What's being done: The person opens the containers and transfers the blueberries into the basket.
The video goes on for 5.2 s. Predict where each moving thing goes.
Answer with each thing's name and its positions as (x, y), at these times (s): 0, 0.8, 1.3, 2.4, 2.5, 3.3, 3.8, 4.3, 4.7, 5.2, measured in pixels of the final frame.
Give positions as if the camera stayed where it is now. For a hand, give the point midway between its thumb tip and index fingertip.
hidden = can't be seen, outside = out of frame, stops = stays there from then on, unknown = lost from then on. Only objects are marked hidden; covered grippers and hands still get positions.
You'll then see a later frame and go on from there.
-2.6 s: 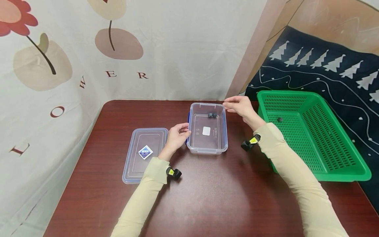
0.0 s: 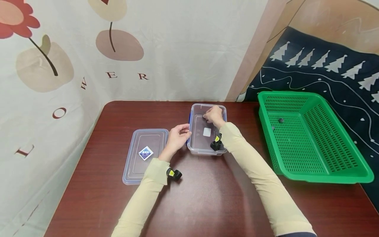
dark blueberry: hidden hidden hidden (252, 95) (257, 96) (293, 111) (295, 122) (290, 145) stops
right hand: (199, 116) (197, 118) (200, 112) (248, 96) (253, 96) (287, 112) (289, 123) (289, 120) (287, 110) (269, 99)

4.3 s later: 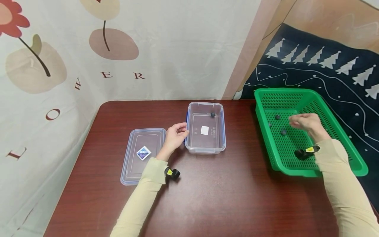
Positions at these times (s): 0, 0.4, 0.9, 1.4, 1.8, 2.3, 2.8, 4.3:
right hand: (285, 117) (283, 107) (265, 97) (239, 96) (222, 101) (206, 110) (203, 112) (202, 116)

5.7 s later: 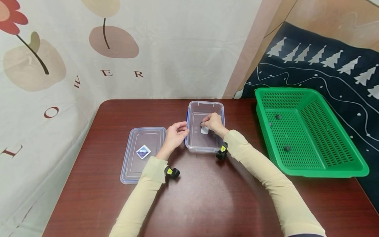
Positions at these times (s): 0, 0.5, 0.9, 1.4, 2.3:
dark blueberry: (202, 124) (202, 121) (209, 113) (238, 101) hidden
right hand: (197, 124) (197, 120) (205, 112) (234, 101) unknown

